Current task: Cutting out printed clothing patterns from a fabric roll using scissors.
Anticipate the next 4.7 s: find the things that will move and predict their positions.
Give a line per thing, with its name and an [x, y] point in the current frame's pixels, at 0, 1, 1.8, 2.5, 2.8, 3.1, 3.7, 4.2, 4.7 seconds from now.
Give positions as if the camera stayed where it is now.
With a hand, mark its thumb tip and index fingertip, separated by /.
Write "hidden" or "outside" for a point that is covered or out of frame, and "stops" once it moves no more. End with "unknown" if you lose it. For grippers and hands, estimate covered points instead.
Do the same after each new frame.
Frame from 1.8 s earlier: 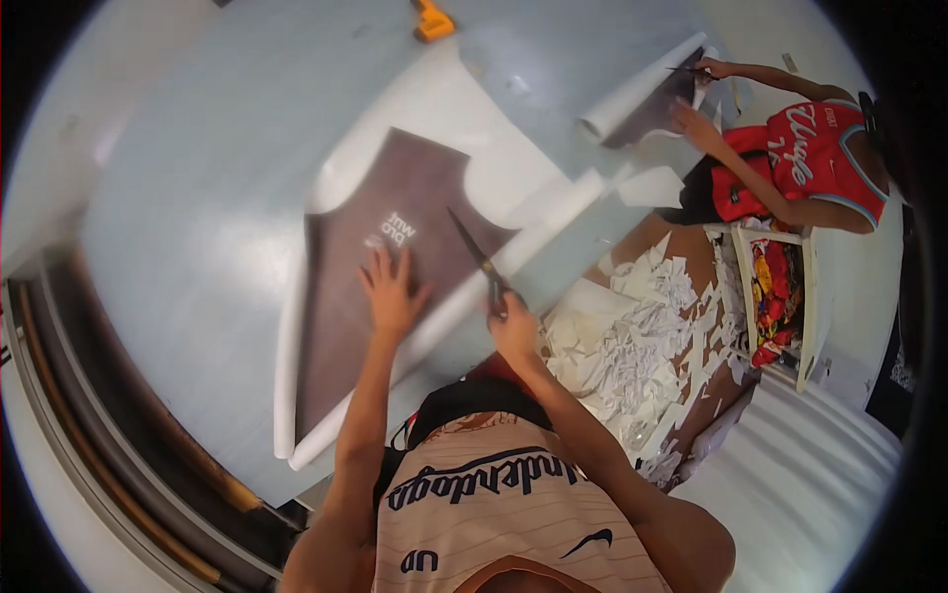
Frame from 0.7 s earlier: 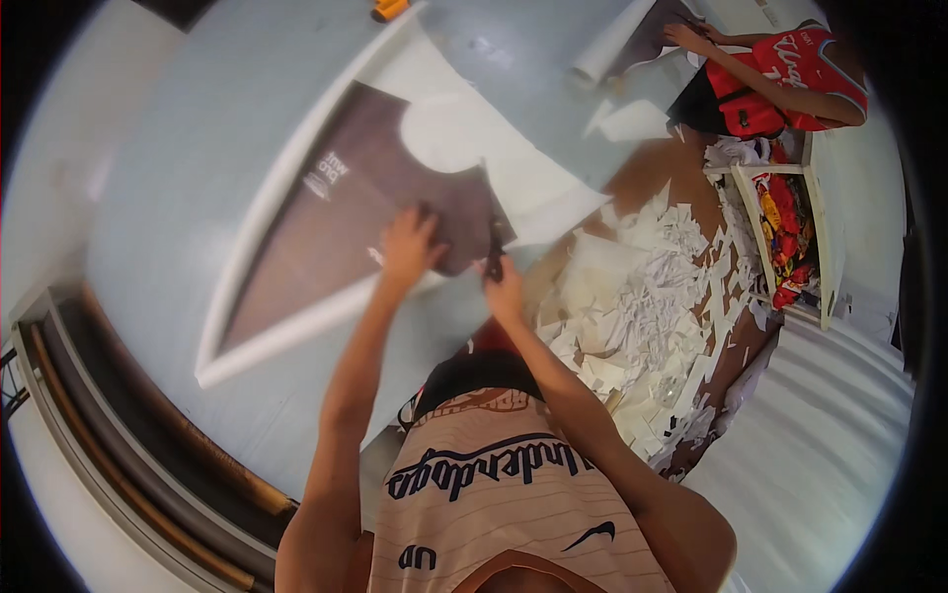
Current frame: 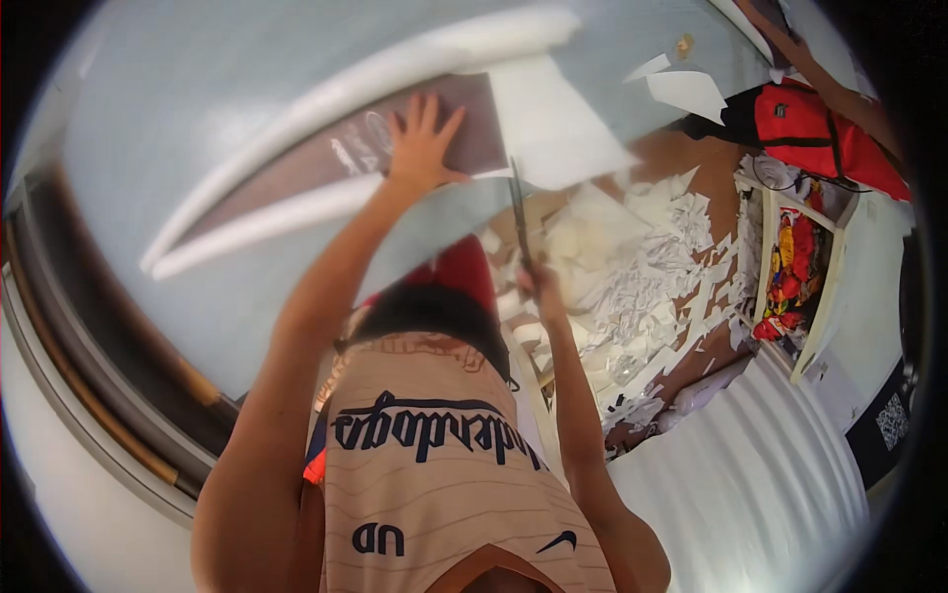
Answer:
black scissors: [523, 237] [522, 220] [518, 179] [517, 166] [542, 196] [569, 200] [570, 179] [563, 178] [562, 179]
right hand: [518, 270]/[521, 280] [516, 252]/[524, 270] [511, 214]/[519, 231] [503, 179]/[517, 199] [546, 224]/[557, 241] [582, 229]/[606, 236] [591, 196]/[612, 188] stops

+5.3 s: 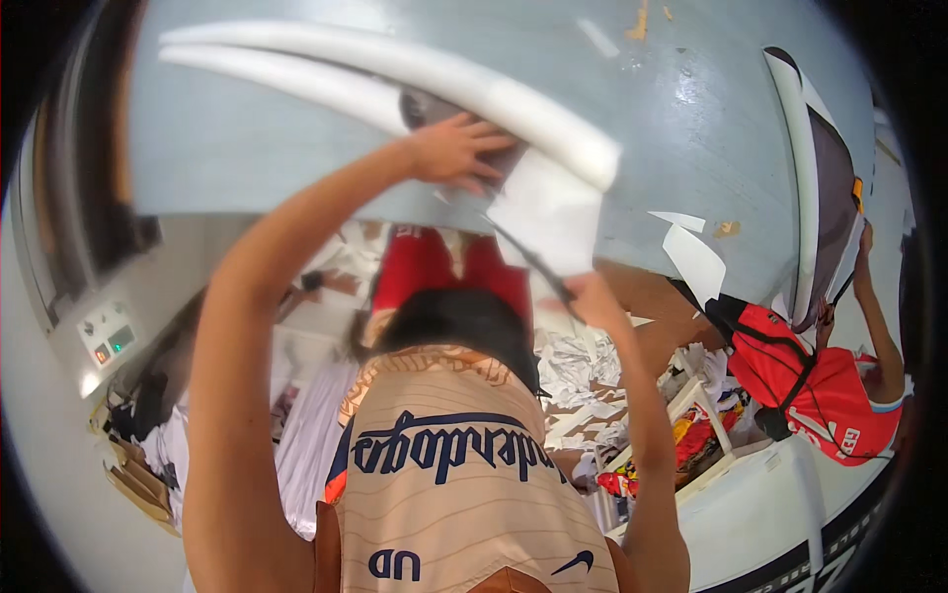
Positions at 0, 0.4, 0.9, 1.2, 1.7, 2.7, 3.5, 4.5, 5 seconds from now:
black scissors: [542, 270] [521, 294] [549, 265] [581, 231] [594, 197] [584, 170] [564, 145] [549, 137] [537, 125]
curled white sheet with brown printed garment pattern: [415, 104] [426, 104] [456, 77] [456, 89] [442, 68] [427, 71] [410, 43] [384, 56] [370, 63]
left hand: [475, 196]/[500, 175] [508, 170]/[550, 146] [533, 172]/[595, 117] [539, 180]/[597, 121] [540, 144]/[596, 99] [554, 126]/[586, 70] [534, 88]/[558, 14] [511, 105]/[549, 20] [492, 109]/[531, 26]
right hand: [542, 305]/[571, 308] [512, 327]/[524, 349] [537, 293]/[530, 314] [568, 259]/[560, 280] [581, 221]/[579, 248] [563, 188]/[571, 218] [544, 165]/[550, 194] [530, 165]/[526, 183] [520, 147]/[524, 175]

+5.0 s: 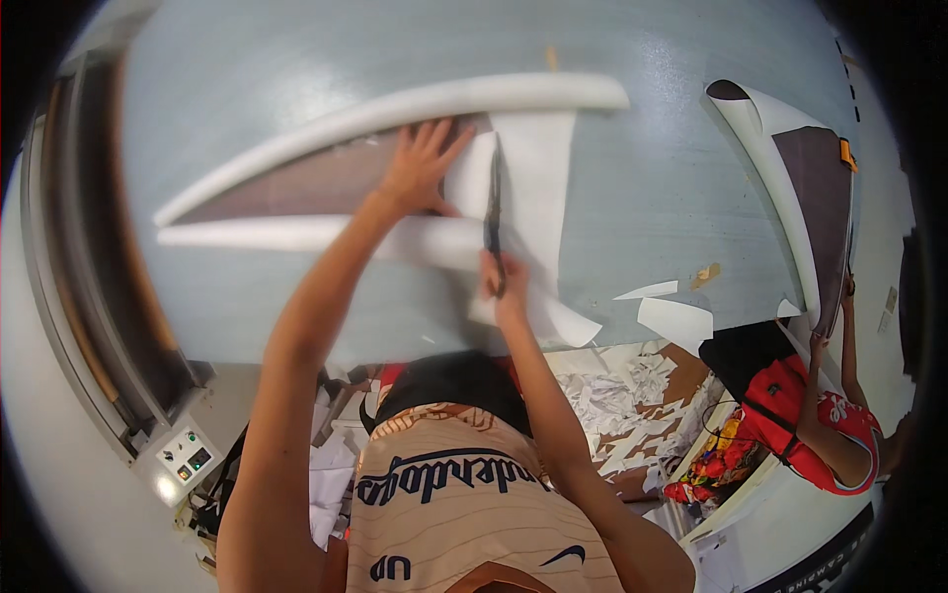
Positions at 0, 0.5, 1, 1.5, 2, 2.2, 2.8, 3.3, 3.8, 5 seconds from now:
black scissors: [493, 225] [515, 202] [515, 191] [510, 175] [506, 138] [501, 126] [496, 111] [494, 102] [481, 81] [566, 296]
curled white sheet with brown printed garment pattern: [353, 173] [353, 162] [346, 135] [344, 134] [341, 131] [340, 128] [342, 115] [335, 107] hidden [357, 154]
left hand: [456, 214]/[471, 128] [471, 159]/[467, 98] [463, 143]/[463, 69] [459, 140]/[463, 64] [454, 140]/[458, 58] [452, 141]/[455, 56] [454, 84]/[432, 16] [449, 92]/[430, 13] unknown
right hand: [480, 251]/[488, 273] [499, 235]/[516, 257] [502, 231]/[522, 252] [496, 202]/[517, 225] [492, 164]/[517, 187] [488, 151]/[514, 173] [485, 137]/[510, 159] [482, 130]/[510, 153] [470, 107]/[500, 130] [552, 322]/[560, 342]

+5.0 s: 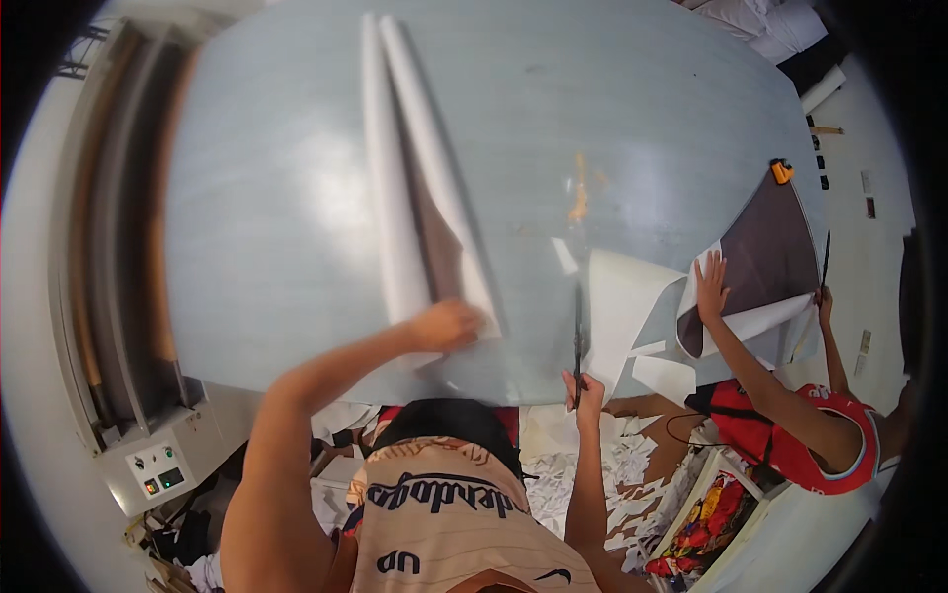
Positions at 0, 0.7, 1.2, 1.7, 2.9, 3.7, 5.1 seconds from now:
black scissors: [578, 348] [494, 390] [471, 376] [462, 381] [428, 346] [436, 337] [445, 317]
curled white sheet with brown printed garment pattern: [430, 215] [408, 263] [352, 239] [391, 243] [413, 279] [393, 259] [378, 268]
left hand: [469, 347]/[480, 328] [395, 395]/[402, 362] [368, 317]/[349, 288] [372, 329]/[371, 296] [389, 296]/[368, 284] [378, 288]/[339, 262] [381, 290]/[340, 268]
right hand: [565, 370]/[572, 389] [474, 403]/[484, 415] [454, 402]/[461, 415] [444, 406]/[450, 414] [419, 377]/[431, 380] [430, 370]/[442, 372] [453, 351]/[461, 347]

